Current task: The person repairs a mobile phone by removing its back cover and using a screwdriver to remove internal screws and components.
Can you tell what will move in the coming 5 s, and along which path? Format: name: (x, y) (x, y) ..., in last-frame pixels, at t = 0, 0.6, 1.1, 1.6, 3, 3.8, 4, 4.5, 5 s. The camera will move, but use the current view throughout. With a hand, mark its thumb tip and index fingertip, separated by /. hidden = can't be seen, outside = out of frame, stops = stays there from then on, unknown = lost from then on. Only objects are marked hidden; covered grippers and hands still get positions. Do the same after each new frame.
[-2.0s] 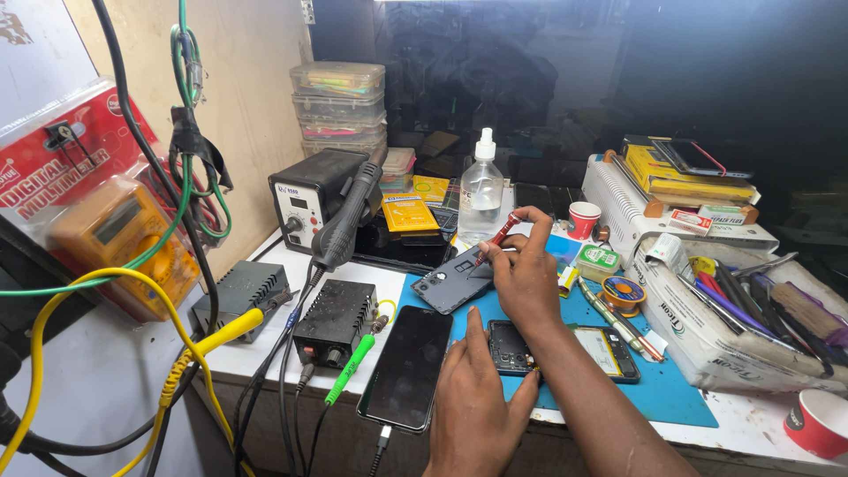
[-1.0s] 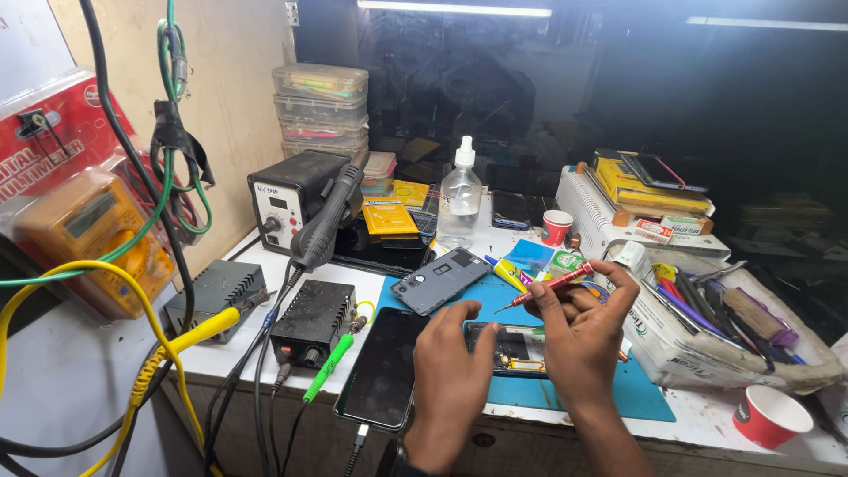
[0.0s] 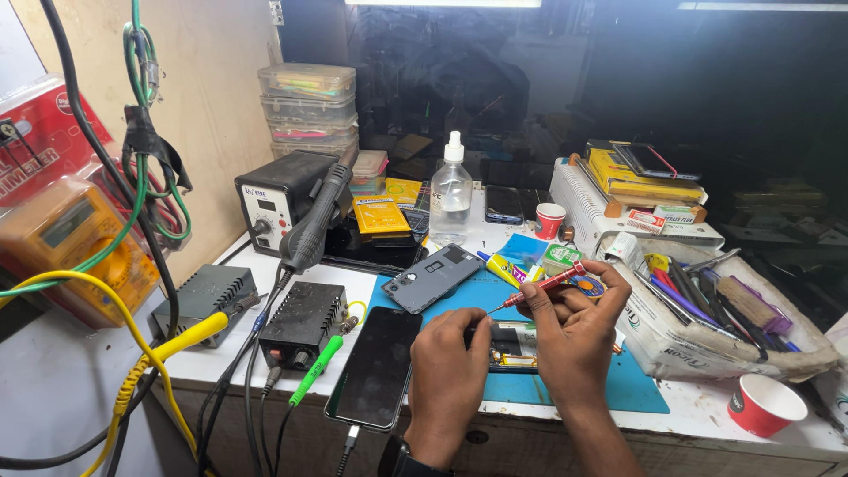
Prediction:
red precision screwdriver: (541, 288) (516, 302) (494, 320) (493, 324) (499, 334) (564, 280) (536, 298) stops
left hand: (487, 322)/(482, 319) (471, 314)/(477, 315) (472, 312)/(475, 318) (476, 317)/(472, 321) (469, 312)/(473, 321) (449, 302)/(462, 323) (453, 306)/(464, 321) (462, 308)/(470, 325) (464, 309)/(472, 327)
right hand: (530, 287)/(580, 264) (500, 310)/(501, 299) (489, 327)/(483, 307) (487, 330)/(488, 310) (486, 333)/(485, 314) (551, 283)/(559, 273) (535, 294)/(575, 275) (536, 295)/(578, 284) (535, 295)/(577, 286)

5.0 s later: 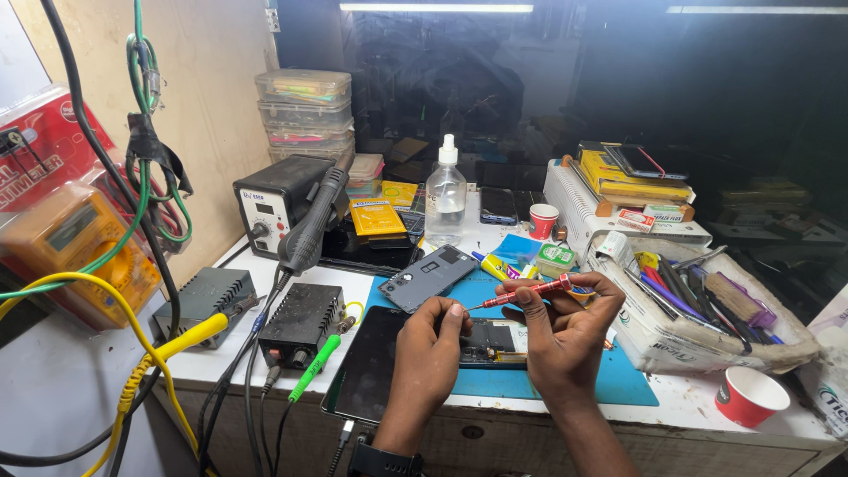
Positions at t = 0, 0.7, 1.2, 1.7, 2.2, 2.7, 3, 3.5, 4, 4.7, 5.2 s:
red precision screwdriver: (522, 294) (525, 295) (527, 293) (525, 295) (597, 269) (595, 273) (592, 277) (588, 278) (580, 278) (581, 278) (586, 283)
left hand: (457, 305)/(466, 323) (470, 308)/(468, 318) (477, 315)/(472, 322) (489, 324)/(478, 308) (520, 359)/(482, 305) (518, 359)/(490, 300) (511, 367)/(491, 309) stops
right hand: (525, 289)/(566, 280) (524, 290)/(569, 282) (525, 290)/(571, 280) (526, 290)/(570, 279) (591, 264)/(629, 240) (589, 272)/(614, 244) (589, 273)/(615, 247) (579, 274)/(608, 249) (569, 278)/(591, 244) (584, 274)/(598, 250) (578, 274)/(605, 255)

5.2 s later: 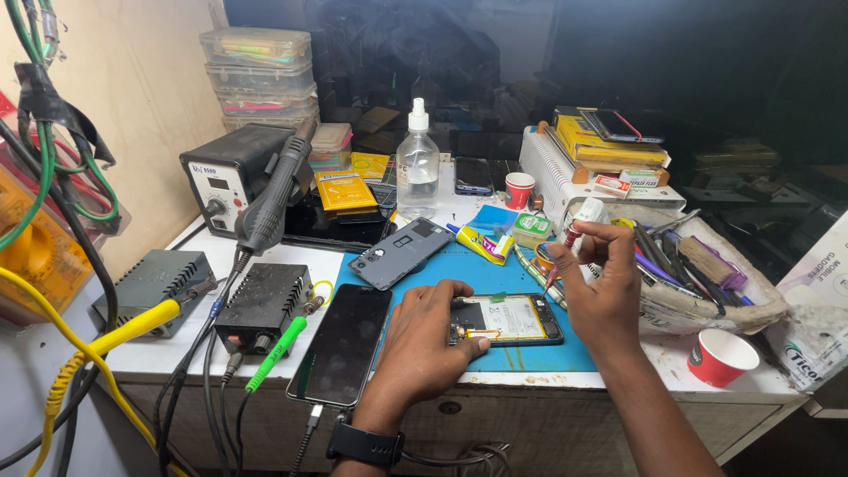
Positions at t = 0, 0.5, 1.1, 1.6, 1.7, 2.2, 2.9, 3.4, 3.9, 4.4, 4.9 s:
red precision screwdriver: (560, 257) (558, 255) (560, 253) (554, 251) (555, 250) (557, 251) (558, 251) (558, 249) (555, 251) (545, 265) (544, 265)
left hand: (486, 347)/(465, 294) (487, 348)/(466, 295) (484, 319)/(457, 286) (391, 300)/(375, 286) (393, 298)/(375, 291) (382, 294)/(378, 295) (368, 306)/(363, 286) (491, 306)/(497, 301) (499, 302)/(500, 307) (494, 302)/(497, 306) (489, 300)/(495, 300)
right hand: (553, 248)/(580, 228) (553, 250)/(577, 226) (536, 262)/(569, 229) (538, 263)/(560, 229) (539, 263)/(561, 229) (542, 265)/(566, 229) (543, 263)/(567, 228) (544, 259)/(570, 224) (546, 256)/(575, 220) (537, 266)/(568, 229) (538, 264)/(568, 228)

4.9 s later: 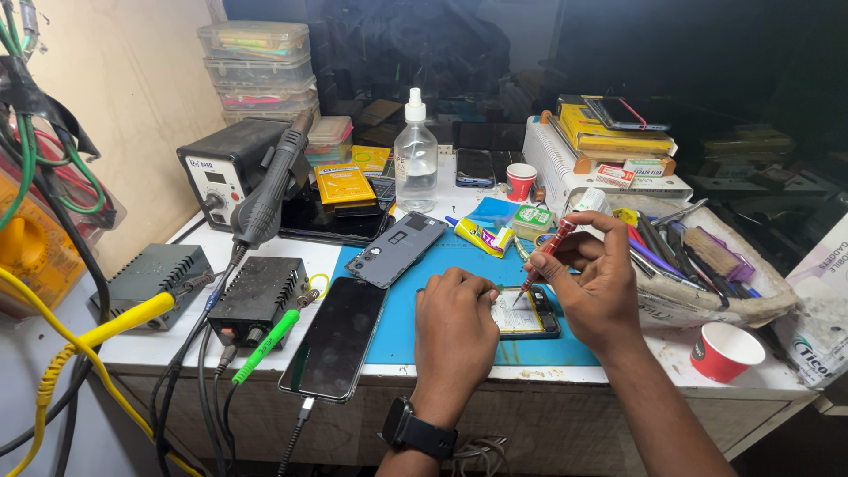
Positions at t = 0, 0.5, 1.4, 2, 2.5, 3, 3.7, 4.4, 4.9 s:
red precision screwdriver: (543, 258) (563, 261) (558, 262) (552, 265) (551, 267) (553, 264) (565, 249) (536, 264) (566, 251)
left hand: (487, 295)/(493, 295) (487, 295)/(491, 295) (488, 293)/(492, 295) (490, 293)/(494, 295) (490, 293)/(494, 294) (491, 293)/(493, 294) (476, 284)/(481, 284) stops
right hand: (538, 257)/(569, 220) (560, 251)/(588, 220) (555, 253)/(579, 224) (550, 249)/(570, 224) (553, 248)/(573, 227) (541, 254)/(569, 228) (556, 248)/(594, 219) (534, 257)/(572, 233) (571, 238)/(610, 223)

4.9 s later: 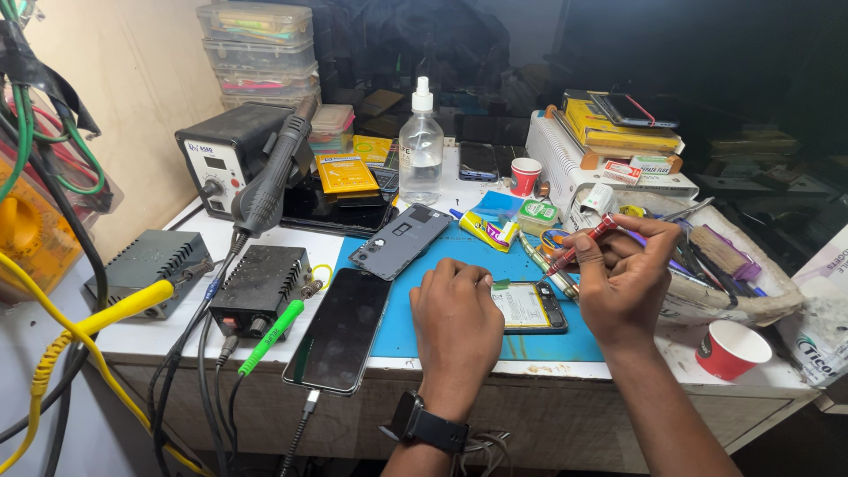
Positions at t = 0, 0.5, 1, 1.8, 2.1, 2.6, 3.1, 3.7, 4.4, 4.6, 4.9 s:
red precision screwdriver: (576, 249) (574, 255) (574, 255) (551, 250) (550, 250) (556, 250) (555, 246) (553, 249) (554, 248) (550, 242) (537, 236)
right hand: (582, 236)/(622, 222) (583, 238)/(618, 226) (580, 239)/(613, 225) (547, 247)/(570, 216) (543, 250)/(571, 215) (542, 251)/(576, 211) (548, 248)/(574, 211) (548, 247)/(575, 213) (544, 250)/(569, 213) (539, 259)/(562, 213) (534, 258)/(549, 224)

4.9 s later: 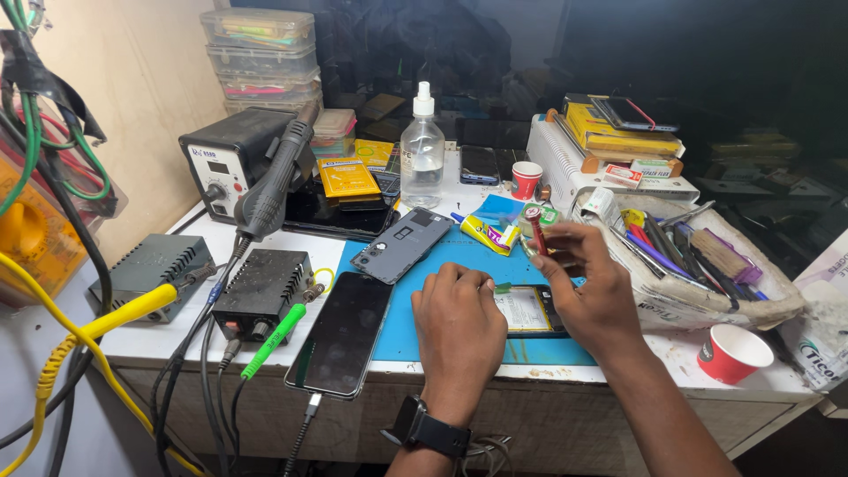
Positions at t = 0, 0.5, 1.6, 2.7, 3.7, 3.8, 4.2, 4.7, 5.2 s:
red precision screwdriver: (539, 238) (489, 253) (491, 241) stops
opened phone with exposed battery: (506, 311) (506, 311) (500, 277) (483, 300) (477, 307) (474, 311) (467, 298) stops
black screwdriver with copper cap: hidden hidden hidden (570, 301) (589, 348) (591, 353) (600, 375) (592, 371) (585, 365)
left hand: (486, 284)/(488, 286) (490, 277)/(481, 274) (463, 229)/(462, 243) (545, 296)/(513, 271) (539, 368)/(527, 322) (525, 375)/(520, 327) (519, 348)/(507, 311) stops
right hand: (537, 260)/(551, 226) (502, 259)/(497, 248) (495, 318)/(529, 265) (588, 323)/(603, 298) unknown

